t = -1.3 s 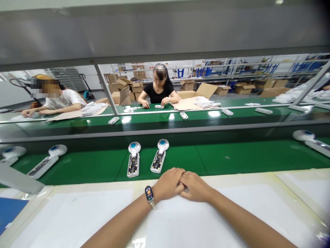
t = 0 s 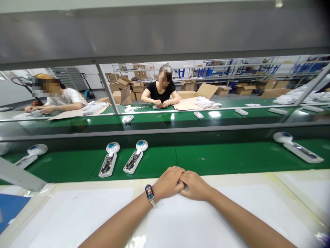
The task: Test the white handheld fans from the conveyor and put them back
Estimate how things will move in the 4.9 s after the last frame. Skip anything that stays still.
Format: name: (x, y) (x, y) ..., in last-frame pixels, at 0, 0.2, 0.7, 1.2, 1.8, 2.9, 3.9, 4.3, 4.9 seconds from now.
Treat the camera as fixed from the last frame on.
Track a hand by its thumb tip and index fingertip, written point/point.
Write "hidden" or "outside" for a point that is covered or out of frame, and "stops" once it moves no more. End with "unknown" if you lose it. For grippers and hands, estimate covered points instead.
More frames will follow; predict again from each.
left hand: (183, 183)/(187, 176) (182, 183)/(186, 175) (183, 183)/(187, 175) (183, 183)/(187, 175) (182, 182)/(187, 175) (182, 183)/(186, 174) (180, 181)/(183, 160) (181, 182)/(180, 157) (181, 181)/(181, 179)

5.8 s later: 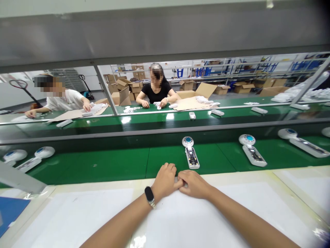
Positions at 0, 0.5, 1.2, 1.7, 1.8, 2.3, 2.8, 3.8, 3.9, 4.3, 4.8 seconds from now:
white handheld fan: (190, 152) (190, 152) (175, 152) (161, 153) (160, 153) (159, 153) (161, 162) (170, 167) stops
white handheld fan: (252, 150) (252, 150) (252, 150) (218, 152) (215, 152) (197, 153) (182, 166) (187, 166) stops
left hand: (181, 179)/(178, 174) (180, 179)/(180, 156) (176, 166)/(177, 159) (166, 159)/(159, 151) (166, 160)/(158, 151) (166, 155)/(167, 154) (174, 160)/(172, 157) (175, 169)/(173, 161) stops
right hand: (183, 185)/(184, 185) (183, 186)/(186, 185) (188, 166)/(187, 164) unknown

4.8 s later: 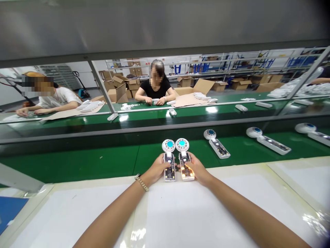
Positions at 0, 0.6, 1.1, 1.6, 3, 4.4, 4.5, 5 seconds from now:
white handheld fan: (169, 161) (171, 160) (171, 160) (173, 158) (141, 152) (77, 163) stops
white handheld fan: (185, 160) (186, 159) (186, 159) (189, 158) (195, 147) (136, 157) stops
white handheld fan: (217, 143) (217, 143) (217, 143) (217, 143) (217, 143) (162, 148) (168, 154) (172, 162)
white handheld fan: (268, 141) (268, 141) (268, 141) (268, 141) (268, 141) (194, 154) (191, 157) (188, 159)
left hand: (173, 165)/(172, 156) (173, 165)/(171, 156) (174, 167)/(172, 156) (175, 167)/(173, 155) (141, 144)/(130, 140) (167, 157)/(167, 151) (173, 159)/(173, 152) (175, 166)/(172, 156)
right hand: (183, 163)/(183, 153) (184, 163)/(184, 153) (184, 166)/(184, 152) (184, 167)/(184, 151) (189, 151)/(191, 144) (191, 153)/(190, 147) (190, 157)/(188, 149) (187, 160)/(185, 151)

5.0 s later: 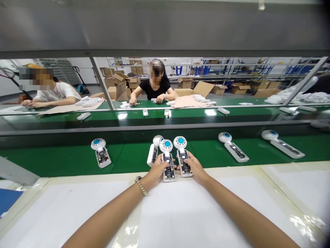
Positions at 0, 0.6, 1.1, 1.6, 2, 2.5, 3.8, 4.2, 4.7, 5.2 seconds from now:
white handheld fan: (168, 161) (168, 161) (170, 160) (171, 160) (172, 160) (172, 160) (146, 148) (120, 153) stops
white handheld fan: (183, 156) (184, 157) (185, 157) (186, 157) (186, 157) (188, 157) (188, 147) (178, 149) stops
white handheld fan: (233, 147) (233, 147) (233, 147) (233, 147) (233, 147) (233, 147) (233, 147) (157, 150) (151, 150) (157, 152)
white handheld fan: (283, 144) (283, 144) (283, 144) (283, 144) (283, 144) (283, 144) (283, 144) (283, 144) (198, 147) (186, 152)
left hand: (171, 165)/(168, 156) (171, 162)/(169, 156) (172, 162)/(169, 156) (172, 166)/(169, 156) (172, 168)/(169, 156) (172, 167)/(169, 155) (150, 149)/(143, 143) (160, 155)/(160, 154) (156, 154)/(150, 154) (164, 158)/(162, 154)
right hand: (183, 160)/(181, 151) (182, 159)/(179, 151) (182, 160)/(180, 151) (181, 162)/(180, 151) (182, 163)/(180, 151) (181, 164)/(180, 150) (192, 151)/(194, 144) (218, 144)/(221, 141) (196, 153)/(200, 150) (184, 156)/(185, 150)

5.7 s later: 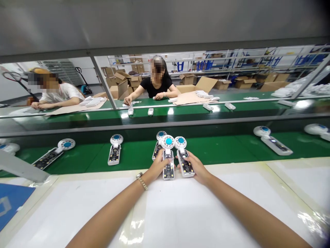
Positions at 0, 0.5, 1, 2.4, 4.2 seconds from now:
white handheld fan: (168, 157) (168, 158) (169, 158) (168, 159) (154, 151)
white handheld fan: (184, 156) (184, 158) (184, 158) (183, 158) (212, 142)
left hand: (172, 159)/(169, 152) (172, 161)/(170, 153) (173, 163)/(172, 154) (173, 165)/(170, 153) (156, 148)/(151, 141)
right hand: (183, 158)/(182, 151) (181, 160)/(181, 152) (182, 159)/(182, 151) (181, 163)/(181, 152) (209, 143)/(212, 139)

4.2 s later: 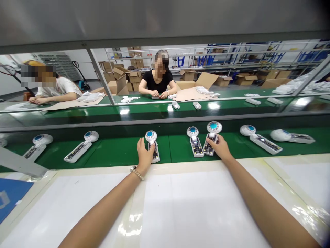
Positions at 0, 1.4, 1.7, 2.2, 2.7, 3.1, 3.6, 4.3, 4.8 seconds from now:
white handheld fan: (153, 146) (125, 147) stops
white handheld fan: (211, 138) (180, 141) stops
white handheld fan: (195, 141) (195, 141) (166, 142) (158, 142) (146, 135) (162, 146) (169, 153) stops
white handheld fan: (260, 139) (260, 139) (260, 139) (218, 139) (203, 138) (188, 149) (183, 152) stops
left hand: (155, 144)/(150, 137) (167, 152)/(166, 145) (166, 152)/(164, 144) (160, 150)/(151, 140) (148, 139)/(141, 137) (169, 154)/(160, 142) (170, 157)/(168, 150) stops
right hand: (208, 139)/(211, 136) (204, 151)/(199, 155) (206, 149)/(201, 150) (224, 138)/(226, 142) (203, 143)/(212, 142) (188, 147)/(186, 144) (185, 155)/(183, 147) stops

